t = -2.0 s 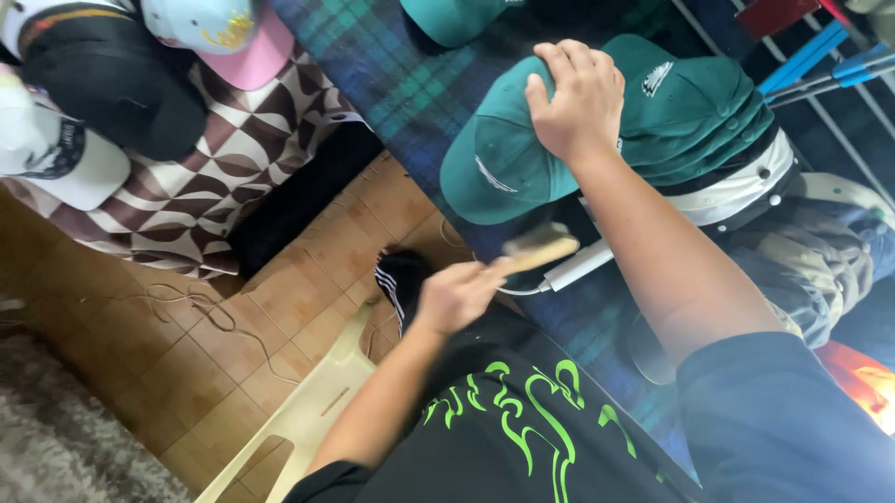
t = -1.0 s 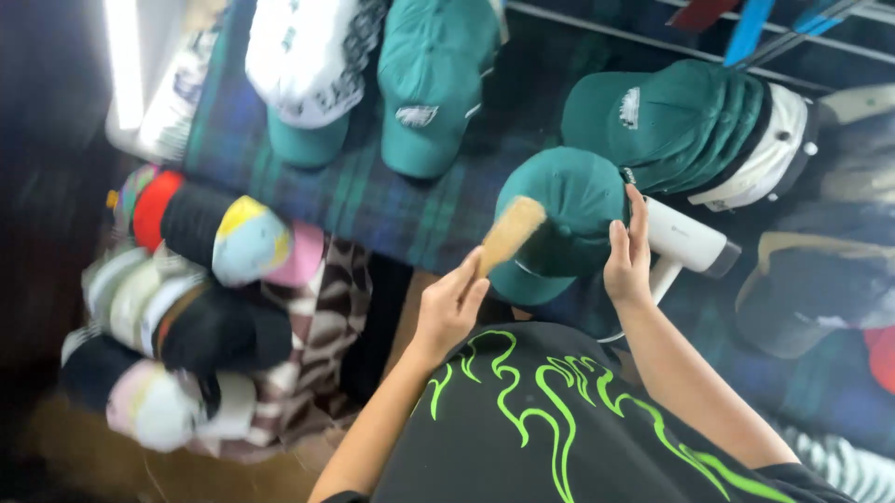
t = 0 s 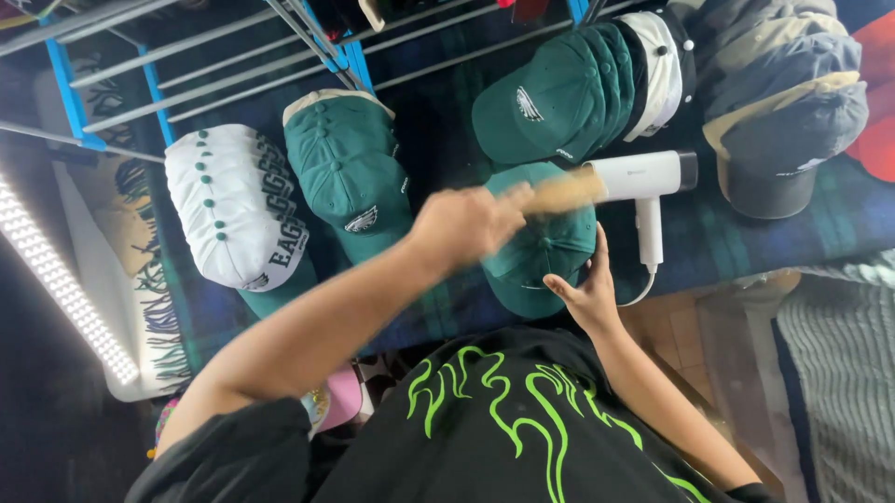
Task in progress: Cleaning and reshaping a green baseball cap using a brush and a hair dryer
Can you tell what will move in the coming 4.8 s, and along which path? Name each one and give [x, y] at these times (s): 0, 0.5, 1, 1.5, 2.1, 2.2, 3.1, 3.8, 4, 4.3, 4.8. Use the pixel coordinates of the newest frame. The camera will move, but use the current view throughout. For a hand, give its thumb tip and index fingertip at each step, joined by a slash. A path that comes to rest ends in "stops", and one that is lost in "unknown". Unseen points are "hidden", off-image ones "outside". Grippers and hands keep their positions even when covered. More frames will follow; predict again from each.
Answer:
wooden brush: [554, 194] [626, 234] [620, 254] [507, 140] [444, 194] [471, 196] [469, 217] [462, 259] [474, 274] [509, 313] [477, 268]
green baseball cap: [540, 243] [534, 256] [526, 248] [528, 235] [541, 233] [542, 231] [536, 229] [510, 241] [514, 241] [515, 248] [521, 248]
left hand: [529, 218]/[506, 197] [597, 218]/[604, 214] [643, 233]/[667, 215] [473, 134]/[472, 126] [428, 232]/[425, 213] [445, 243]/[443, 220] [466, 266]/[453, 242] [474, 293]/[463, 282] [499, 319]/[477, 304] [540, 351]/[518, 338] [500, 312]/[489, 289]
right hand: [537, 276]/[599, 223] [543, 276]/[582, 231] [542, 272]/[565, 237] [546, 272]/[567, 238] [558, 274]/[572, 254] [555, 267]/[572, 251] [552, 266]/[597, 214] [499, 220]/[483, 193] [500, 221]/[484, 193] [500, 243]/[483, 208] [504, 254]/[482, 229]

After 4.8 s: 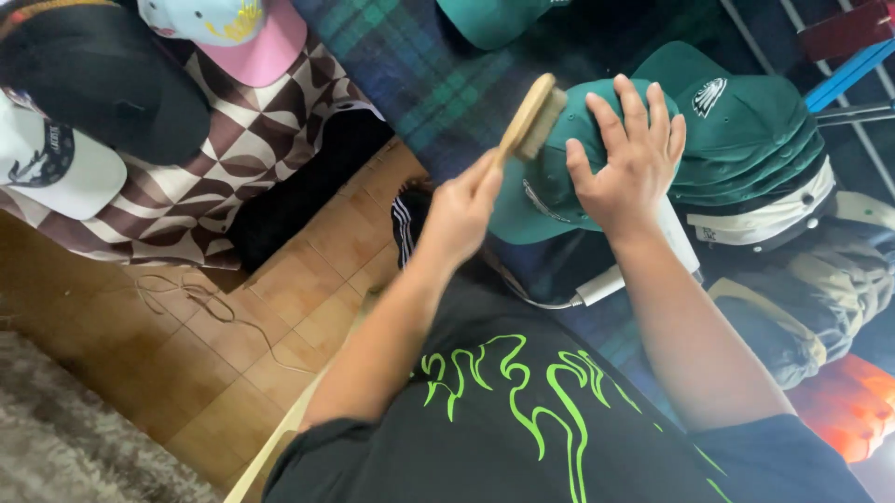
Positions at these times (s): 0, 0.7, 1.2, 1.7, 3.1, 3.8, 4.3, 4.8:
wooden brush: [527, 126] [444, 144] [477, 85] [450, 108] [469, 98] stops
white hair dryer: [674, 245] [674, 245] [674, 245] [639, 261] [767, 174] [744, 130] [680, 104] [704, 53]
green baseball cap: [566, 165] [555, 164] [587, 167] [587, 167] [588, 178] [582, 182] [572, 197] [575, 187]
left hand: [496, 173]/[507, 152] [442, 197]/[428, 180] [454, 117]/[456, 117] [441, 119]/[431, 120] [602, 179]/[596, 84] [594, 182]/[584, 84] stops
right hand: [572, 140]/[591, 100] [577, 139]/[597, 101] [700, 175]/[699, 155] [595, 270]/[621, 289] [718, 262]/[785, 223] [723, 234]/[765, 184] [678, 207]/[713, 143] [692, 159]/[721, 114]

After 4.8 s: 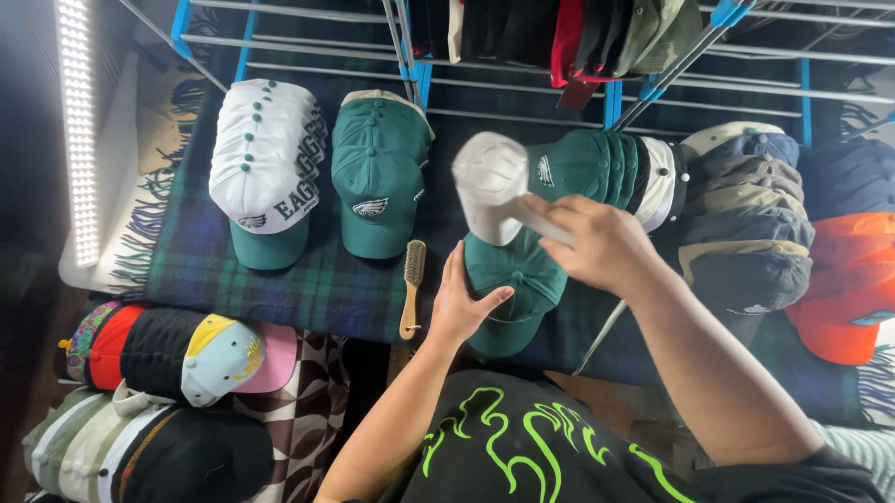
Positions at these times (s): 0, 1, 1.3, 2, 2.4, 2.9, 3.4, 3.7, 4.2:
white hair dryer: [496, 191] [575, 215] [603, 196] [475, 208] [425, 180] [401, 163] [400, 163] [383, 207] [396, 183]
left hand: [513, 289]/[461, 240] [508, 287]/[456, 237] [509, 287]/[456, 238] [473, 321]/[453, 283] [463, 323]/[453, 293] [452, 327]/[453, 290] [446, 332]/[453, 293] stops
right hand: [541, 244]/[532, 212] [603, 280]/[601, 232] [629, 261]/[634, 211] [547, 257]/[516, 216] [480, 217]/[457, 195] [457, 189]/[449, 180] [446, 186]/[445, 176] [408, 205]/[397, 199] [443, 185]/[423, 178]

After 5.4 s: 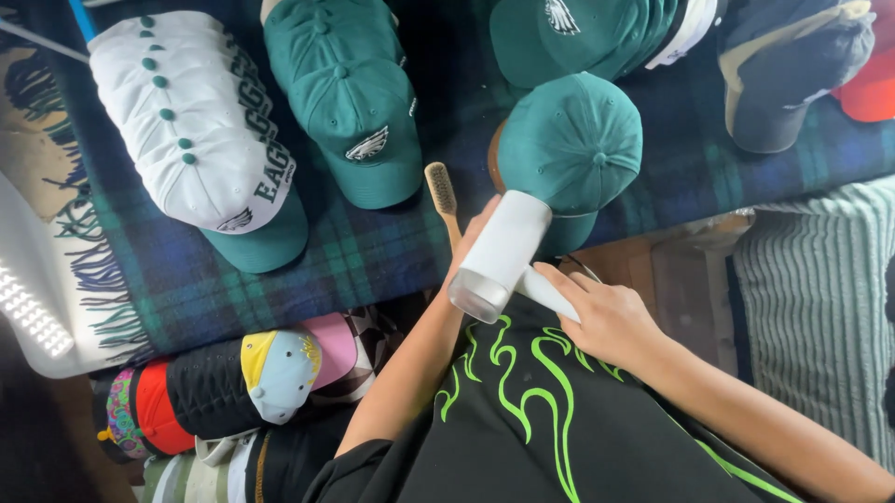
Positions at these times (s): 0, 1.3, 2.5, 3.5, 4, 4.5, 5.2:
white hair dryer: [505, 260] [581, 276] [617, 250] [608, 271] [631, 229] [691, 140] [705, 98]
green baseball cap: [569, 156] [569, 161] [569, 161] [569, 161] [569, 161] [569, 161] [565, 177]
left hand: [525, 249]/[521, 239] [512, 239]/[516, 234] [529, 247]/[523, 242] [528, 247]/[524, 245] [527, 249]/[525, 245] [532, 250]/[530, 246] [566, 238]/[515, 235]
right hand: [564, 309]/[540, 265] [649, 288]/[616, 272] [684, 234]/[654, 228] [658, 253]/[646, 246] [682, 251]/[668, 217] [742, 200]/[738, 148] [752, 157]/[767, 107]

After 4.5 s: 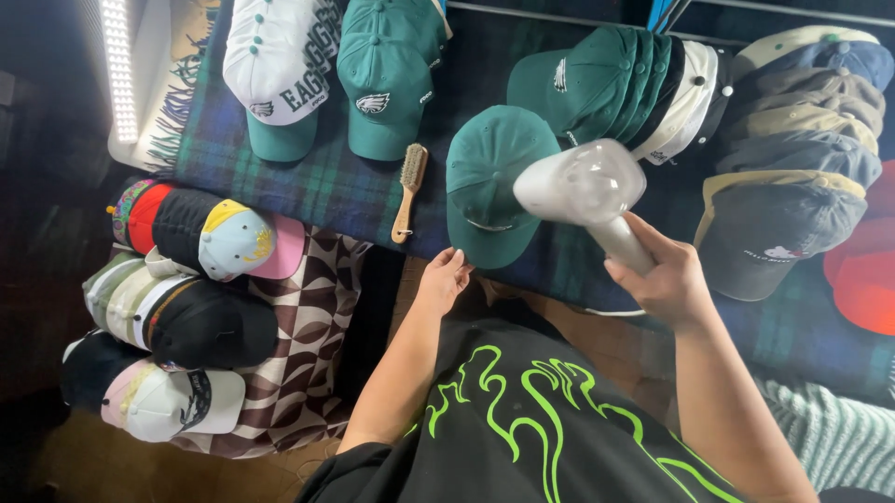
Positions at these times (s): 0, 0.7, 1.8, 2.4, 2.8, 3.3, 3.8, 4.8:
white hair dryer: [585, 190] [573, 136] [621, 110] [631, 152] [627, 148] [626, 169] [618, 207] [548, 281]
left hand: [461, 250]/[464, 248] [480, 244]/[452, 228] [482, 243]/[447, 215] [481, 243]/[446, 216] [480, 243]/[446, 216] [484, 243]/[446, 216] [483, 245]/[449, 219] [462, 237]/[466, 232]
right hand: [609, 266]/[624, 218] [605, 212]/[619, 166] [649, 171]/[661, 139] [652, 213]/[662, 187] [638, 201]/[653, 178] [624, 222]/[644, 204] [605, 259]/[627, 243] [506, 315]/[534, 314]

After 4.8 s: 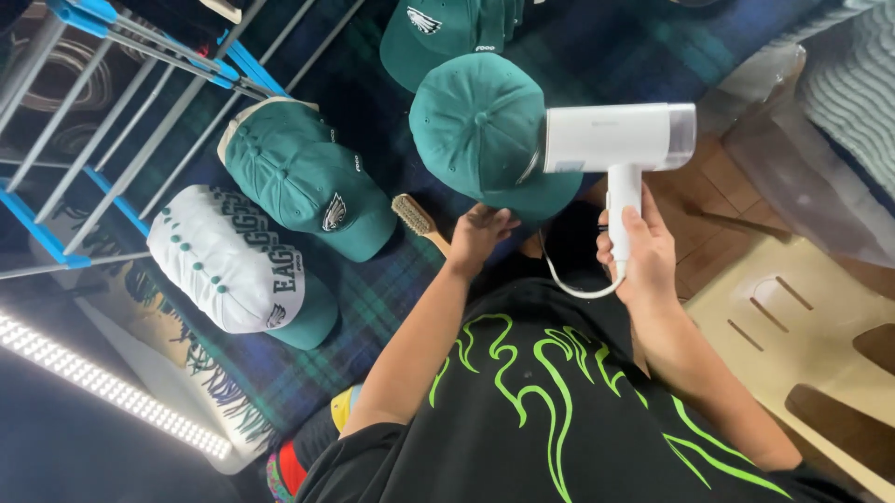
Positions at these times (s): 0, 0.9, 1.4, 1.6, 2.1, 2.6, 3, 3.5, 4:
white hair dryer: [621, 147] [605, 172] [594, 180] [581, 201] [598, 184] [599, 62] [560, 7] [617, 118] [581, 31]
left hand: [509, 209]/[504, 205] [533, 198]/[535, 199] [535, 194]/[538, 198] [536, 192]/[540, 195] [530, 191]/[536, 193] [532, 188]/[536, 203] [523, 205]/[519, 216] [506, 210]/[506, 207] [509, 208]/[502, 201]
right hand: [629, 208]/[642, 182] [595, 230]/[617, 207] [569, 238]/[597, 216] [560, 256]/[581, 234] [590, 241]/[601, 213] [625, 122]/[627, 81] [599, 61]/[591, 18] [633, 181]/[643, 137] [605, 91]/[610, 41]

